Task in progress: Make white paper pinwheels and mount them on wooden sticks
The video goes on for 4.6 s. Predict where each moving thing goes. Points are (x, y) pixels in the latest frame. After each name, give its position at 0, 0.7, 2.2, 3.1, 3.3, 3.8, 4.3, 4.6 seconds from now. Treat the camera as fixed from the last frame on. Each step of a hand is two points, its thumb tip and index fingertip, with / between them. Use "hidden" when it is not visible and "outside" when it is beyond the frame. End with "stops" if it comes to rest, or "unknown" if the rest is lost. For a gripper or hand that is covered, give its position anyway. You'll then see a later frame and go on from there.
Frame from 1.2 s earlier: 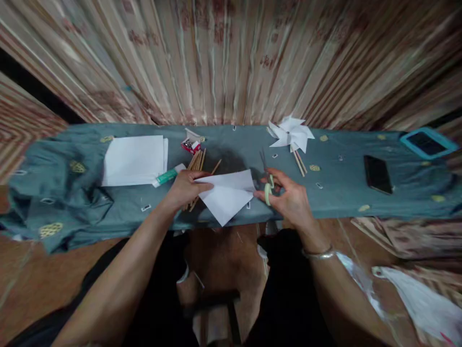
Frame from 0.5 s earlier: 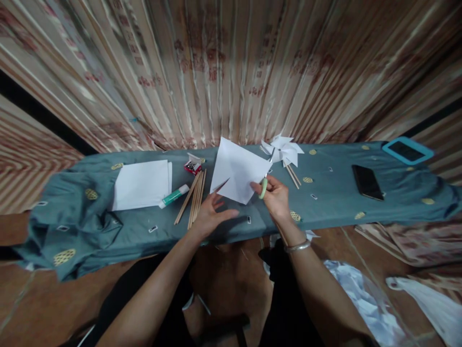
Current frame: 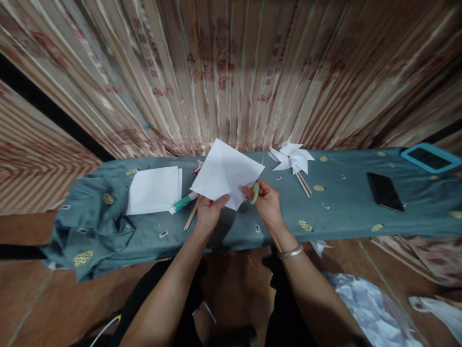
creased white paper square: (227, 174) (197, 167) (213, 167) (215, 167) (214, 168) stops
green-handled scissors: (253, 190) (230, 229) (231, 219) stops
left hand: (231, 195)/(224, 194) (210, 184)/(209, 186) (219, 192)/(215, 192) stops
right hand: (239, 189)/(247, 187) (222, 241)/(221, 227) (222, 227)/(220, 224) (223, 228)/(220, 225) (222, 227)/(220, 225) (221, 230)/(220, 227) stops

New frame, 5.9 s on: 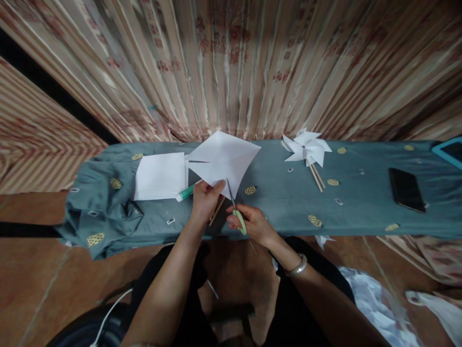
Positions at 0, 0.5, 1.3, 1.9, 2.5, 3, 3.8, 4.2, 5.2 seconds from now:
creased white paper square: (224, 162) (229, 164) (230, 164) (228, 166) (228, 166) (228, 168) (231, 168) (229, 170) (241, 192)
green-handled scissors: (235, 207) (237, 206) (238, 205) (236, 206) (236, 206) (238, 206) (240, 205) (239, 205) (284, 187)
left hand: (226, 181)/(223, 186) (230, 184)/(227, 187) (233, 182)/(228, 183) (227, 180)/(223, 179) (227, 180)/(223, 178) (231, 184)/(226, 181) (232, 187)/(227, 183) (231, 187)/(227, 184) (235, 207)/(229, 195)
right hand: (224, 218)/(224, 214) (226, 216)/(226, 213) (228, 214)/(227, 212) (227, 217)/(227, 211) (228, 216)/(226, 211) (229, 215)/(232, 217) (229, 213)/(234, 219) (229, 214)/(233, 219) (283, 181)/(268, 188)

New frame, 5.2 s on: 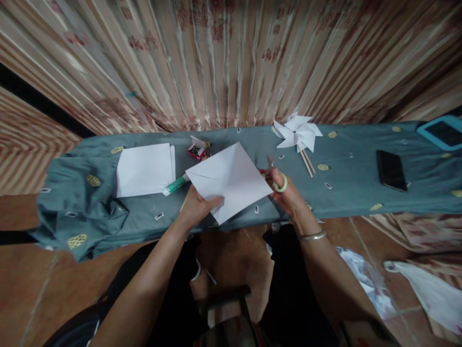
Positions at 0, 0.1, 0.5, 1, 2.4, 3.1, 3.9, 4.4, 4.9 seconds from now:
creased white paper square: (230, 182) (237, 188) (238, 186) (243, 161) (217, 154) (215, 155) (213, 155) (220, 159) (219, 158)
green-handled scissors: (273, 174) (271, 174) (272, 173) (279, 168) (243, 202) stops
left hand: (225, 198)/(218, 186) (228, 205)/(223, 189) (228, 190)/(224, 192) (245, 182)/(242, 181) (223, 174)/(218, 166) (222, 175)/(216, 166) (220, 174)/(215, 168) (224, 179)/(219, 169) (223, 178)/(218, 169)
right hand: (272, 169)/(257, 177) (266, 173)/(257, 179) (257, 184)/(259, 176) (262, 169)/(266, 170) (236, 213)/(235, 213) (234, 217)/(235, 214) stops

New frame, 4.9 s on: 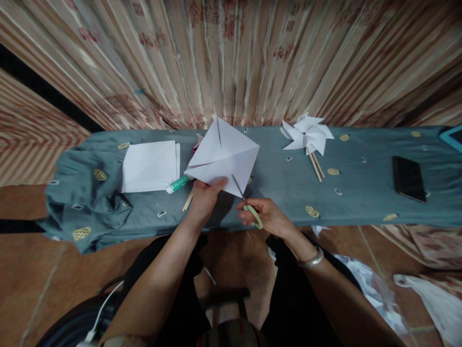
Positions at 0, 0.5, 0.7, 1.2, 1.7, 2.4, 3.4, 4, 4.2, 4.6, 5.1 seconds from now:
creased white paper square: (224, 157) (228, 160) (228, 160) (232, 166) (234, 166) (233, 166) (244, 192) (255, 176) (256, 163) (243, 163) (225, 153)
green-handled scissors: (245, 202) (246, 202) (246, 202) (248, 201) (248, 201) (246, 200) (288, 172) (291, 166) (292, 163) (281, 165) (260, 201)
left hand: (228, 178)/(223, 169) (232, 181)/(228, 175) (232, 181)/(227, 173) (235, 186)/(230, 177) (237, 187)/(231, 179) (236, 187)/(230, 177) (238, 207)/(235, 200) (225, 181)/(241, 179) (243, 186)/(243, 177) (248, 179)/(236, 168) (229, 168)/(219, 158)
right hand: (235, 218)/(238, 212) (236, 217)/(239, 211) (236, 217)/(239, 211) (236, 214)/(239, 212) (236, 212)/(242, 214) (234, 213)/(239, 213) (271, 183)/(273, 176) (272, 171)/(280, 173) (276, 163)/(281, 167) (265, 162)/(268, 168) (253, 209)/(252, 214)

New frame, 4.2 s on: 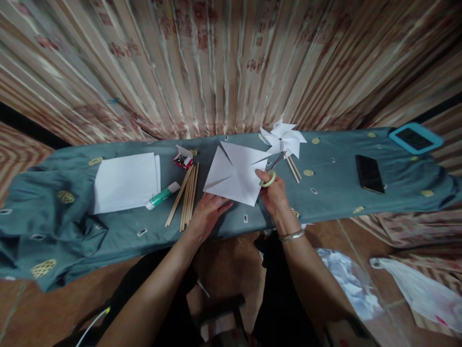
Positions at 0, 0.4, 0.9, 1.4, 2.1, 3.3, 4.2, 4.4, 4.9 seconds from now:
creased white paper square: (236, 173) (224, 174) (206, 165) (211, 167) (211, 168) (215, 171) (220, 175) stops
green-handled scissors: (270, 171) (259, 174) (242, 210) (239, 210) stops
left hand: (224, 198)/(225, 188) (230, 189)/(218, 178) (211, 179)/(200, 169) (215, 183)/(207, 172) (216, 184)/(206, 172) (217, 186)/(210, 176) (221, 189)/(212, 176) (220, 189)/(211, 178) (222, 191)/(214, 181)
right hand: (255, 171)/(260, 174) (245, 172)/(248, 176) (236, 219)/(237, 223) (232, 219)/(235, 224) (232, 219)/(235, 223) (229, 221)/(234, 221) stops

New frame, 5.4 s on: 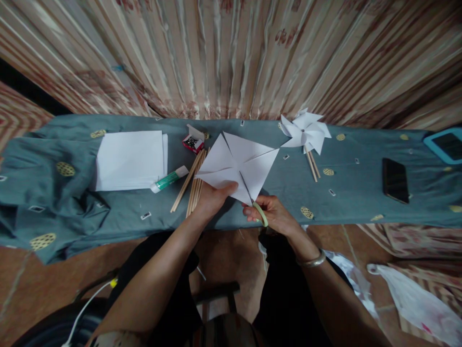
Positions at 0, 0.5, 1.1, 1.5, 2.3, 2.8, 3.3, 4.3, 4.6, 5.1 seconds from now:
creased white paper square: (237, 167) (234, 167) (234, 168) (233, 165) (248, 179) (250, 179) (240, 177) (244, 180) (242, 181) (238, 183)
green-handled scissors: (253, 200) (252, 201) (251, 200) (254, 202) (294, 180) (304, 175) (306, 183) stops
green and white glue stick: (170, 179) (170, 179) (170, 179) (170, 179) (170, 179) (170, 179) (170, 179) (170, 179) (157, 187) (177, 175)
left hand: (236, 183)/(226, 169) (236, 184)/(227, 172) (236, 183)/(226, 167) (235, 182)/(228, 171) (248, 192)/(246, 183) (239, 190)/(247, 179) (249, 198)/(251, 184) (249, 197)/(252, 180) (194, 178)/(195, 162) (181, 181)/(179, 172)
right hand: (241, 215)/(244, 214) (241, 214)/(246, 214) (240, 213)/(246, 215) (245, 218)/(249, 216) (292, 194)/(302, 183) (302, 184)/(304, 181) (254, 174)/(255, 173) (283, 172)/(277, 168) (271, 173)/(266, 169) (249, 177)/(244, 173)

